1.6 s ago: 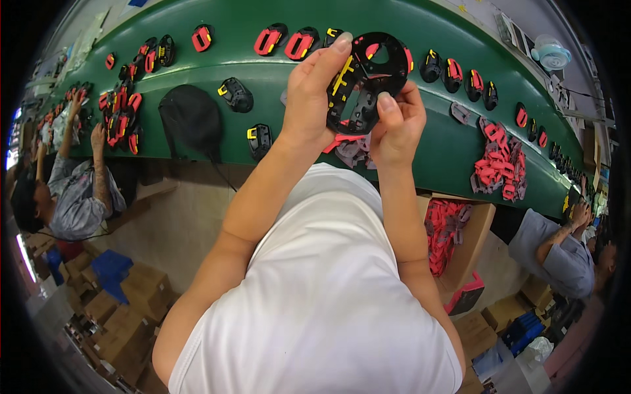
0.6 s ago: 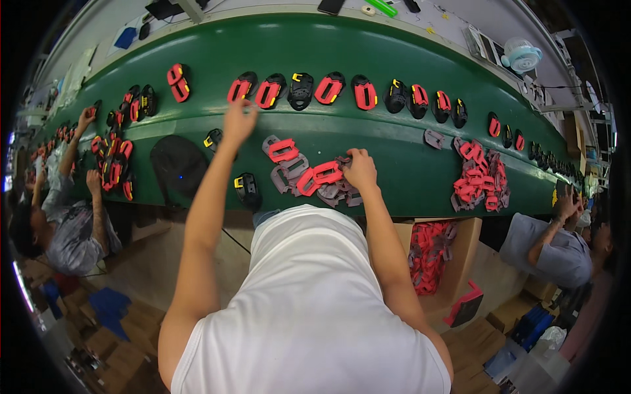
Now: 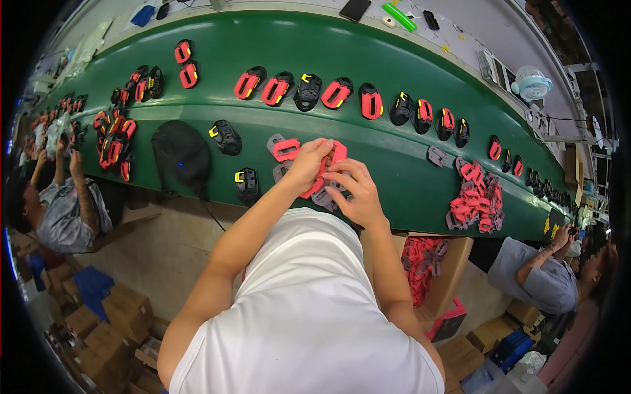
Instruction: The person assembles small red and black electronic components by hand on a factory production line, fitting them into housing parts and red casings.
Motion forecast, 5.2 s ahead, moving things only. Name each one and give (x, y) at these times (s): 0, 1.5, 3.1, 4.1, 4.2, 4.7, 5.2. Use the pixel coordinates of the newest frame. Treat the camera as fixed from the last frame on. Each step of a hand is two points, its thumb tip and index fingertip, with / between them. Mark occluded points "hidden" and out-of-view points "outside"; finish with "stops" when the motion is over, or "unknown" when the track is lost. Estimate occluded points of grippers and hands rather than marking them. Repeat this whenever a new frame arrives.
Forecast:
red slotted casing: (333, 158) (346, 197) (336, 166) (330, 105) (328, 107) (322, 111) (306, 106)
left hand: (334, 138)/(342, 149) (344, 175)/(344, 186) (331, 162)/(329, 170) (325, 83)/(323, 94) (322, 84)/(322, 94) (317, 81)/(316, 92) (303, 77)/(301, 89)
right hand: (335, 182)/(333, 175) (367, 178)/(357, 192) (349, 155)/(338, 173) (335, 84)/(332, 103) (337, 84)/(331, 102) (332, 83)/(324, 101) (319, 78)/(312, 93)

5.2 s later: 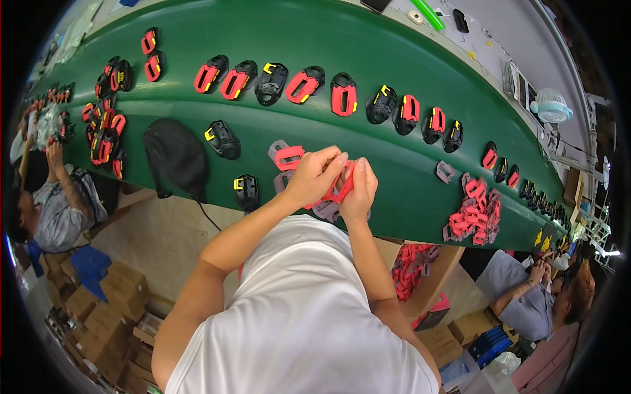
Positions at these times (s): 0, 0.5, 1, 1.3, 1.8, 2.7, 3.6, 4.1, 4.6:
black housing with yellow clip: (271, 84) (276, 80) (325, 200) (351, 259) (351, 227) (396, 271) (386, 272) (370, 255) (375, 261)
red slotted casing: (341, 183) (340, 206) (329, 336) (328, 357) (353, 299) (396, 356) hidden hidden hidden
left hand: (345, 157)/(341, 171) (289, 90)/(256, 77) (315, 322)/(300, 277) (308, 381)/(330, 360) (339, 357)/(369, 337) outside/(387, 382) outside/(379, 393) (365, 369)/(370, 352) (367, 367)/(371, 350)
right hand: (365, 162)/(353, 179) (359, 202)/(355, 202) (341, 343)/(340, 336) (337, 385)/(336, 375) (377, 361)/(391, 354) outside/(393, 382) outside/(395, 378) (393, 361)/(389, 352) (400, 357)/(400, 344)

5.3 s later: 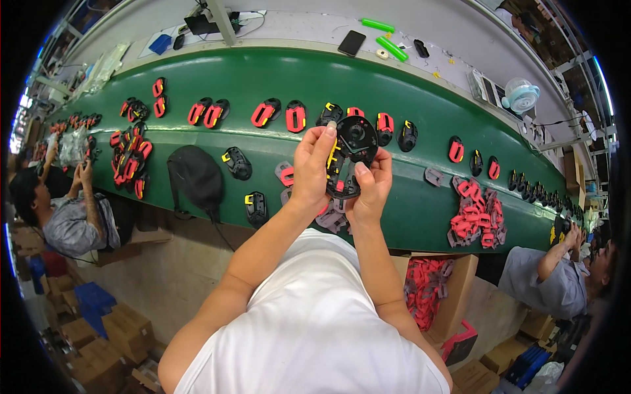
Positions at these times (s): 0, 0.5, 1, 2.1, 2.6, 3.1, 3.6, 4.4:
black housing with yellow clip: (350, 156) (352, 150) (349, 138) (213, 108) stops
red slotted casing: hidden hidden hidden (318, 163) (331, 160) (349, 180) stops
left hand: (331, 126)/(337, 131) (345, 127)/(349, 124) (338, 119)/(337, 123) (304, 155)/(301, 148) (323, 149)/(327, 153) (346, 159)/(344, 164) (343, 163)/(342, 169) (341, 171)/(341, 178)
right hand: (361, 162)/(373, 149) (359, 156)/(366, 149) (353, 143)/(362, 140) (320, 168)/(330, 155) (331, 165)/(330, 165) (353, 163)/(353, 170) (354, 168)/(350, 178) (357, 174)/(350, 187)

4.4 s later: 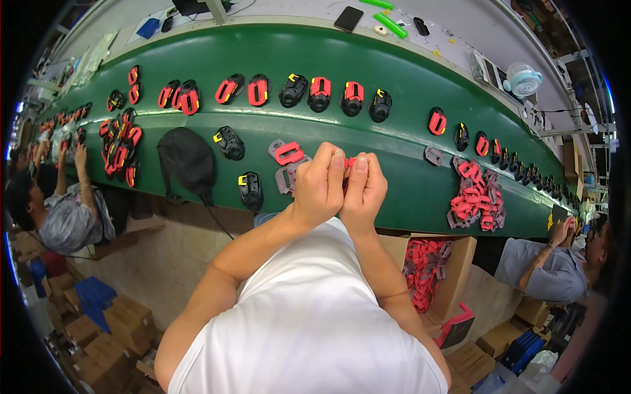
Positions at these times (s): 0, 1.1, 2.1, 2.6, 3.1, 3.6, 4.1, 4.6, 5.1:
black housing with yellow clip: (293, 91) (293, 91) (341, 134) (365, 154) (368, 149) (364, 143) (368, 153) (367, 154) (358, 148)
red slotted casing: (349, 168) (336, 143) (344, 126) (373, 149) (382, 141) hidden hidden hidden hidden
left hand: (344, 156)/(343, 164) (334, 114)/(334, 126) (334, 103)/(349, 106) (378, 140)/(370, 133) (377, 130)/(373, 129) (378, 126)/(387, 131) (372, 120)/(375, 125) (377, 119)/(383, 132) (357, 104)/(374, 112)
right hand: (362, 159)/(353, 174) (354, 127)/(348, 137) (362, 117)/(366, 109) (388, 139)/(383, 139) (380, 155)/(386, 137) (409, 170)/(425, 137) (390, 173)/(391, 155) (395, 165)/(393, 151) (387, 147)/(390, 137)

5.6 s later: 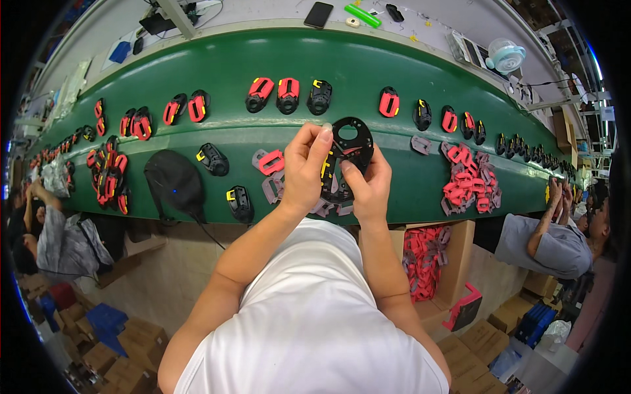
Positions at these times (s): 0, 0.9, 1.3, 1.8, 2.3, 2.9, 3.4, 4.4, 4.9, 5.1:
black housing with yellow clip: (345, 159) (203, 88) (224, 66) (210, 92) stops
red slotted casing: hidden (273, 150) (273, 150) (273, 150) (267, 156) (328, 168) (331, 190) (351, 197) (340, 168) (353, 180)
gray plastic insert: hidden (365, 163) (378, 148) (356, 148) (319, 166) (333, 177) hidden hidden hidden hidden
left hand: (328, 130)/(333, 143) (242, 74)/(222, 76) (249, 51)/(227, 52) (252, 82)/(246, 78) (273, 160)/(268, 156) (315, 153)/(318, 163) (335, 161)/(330, 175) (363, 166)/(359, 183) (379, 147)/(379, 155) (370, 149)/(372, 159)
right hand: (348, 163)/(354, 158) (365, 166)/(367, 162) (373, 147)/(377, 146) (351, 148)/(355, 143) (318, 173)/(326, 155) (336, 164)/(332, 157) (338, 168)/(334, 173) (369, 183)/(366, 184) (395, 155)/(385, 160) (392, 160)/(377, 168)

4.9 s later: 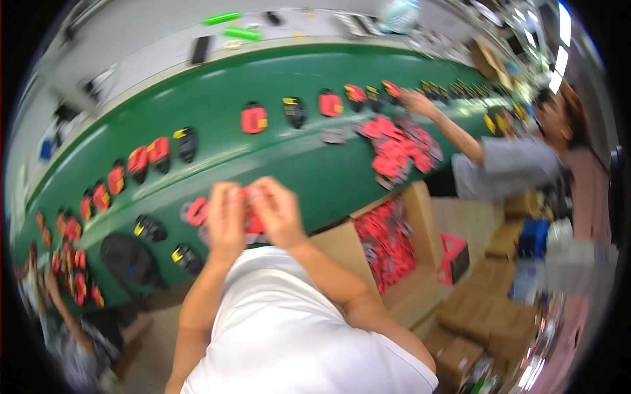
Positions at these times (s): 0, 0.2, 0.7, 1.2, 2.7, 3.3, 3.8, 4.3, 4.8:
red slotted casing: (247, 204) (262, 211) (261, 213) (264, 216) (255, 222) (242, 210) (233, 188) (232, 175) (245, 185)
left hand: (236, 191)/(243, 197) (221, 202)/(231, 207) (217, 205)/(226, 214) (219, 212)/(229, 220) (206, 221)/(214, 228) (183, 191)/(192, 200) (178, 148)/(184, 155) (180, 132)/(186, 140) (196, 146)/(202, 157)
right hand: (256, 190)/(252, 198) (247, 201)/(240, 213) (237, 206)/(235, 216) (240, 211)/(237, 223) (217, 221)/(220, 231) (196, 187)/(199, 202) (185, 145)/(188, 156) (189, 128)/(190, 140) (208, 144)/(209, 156)

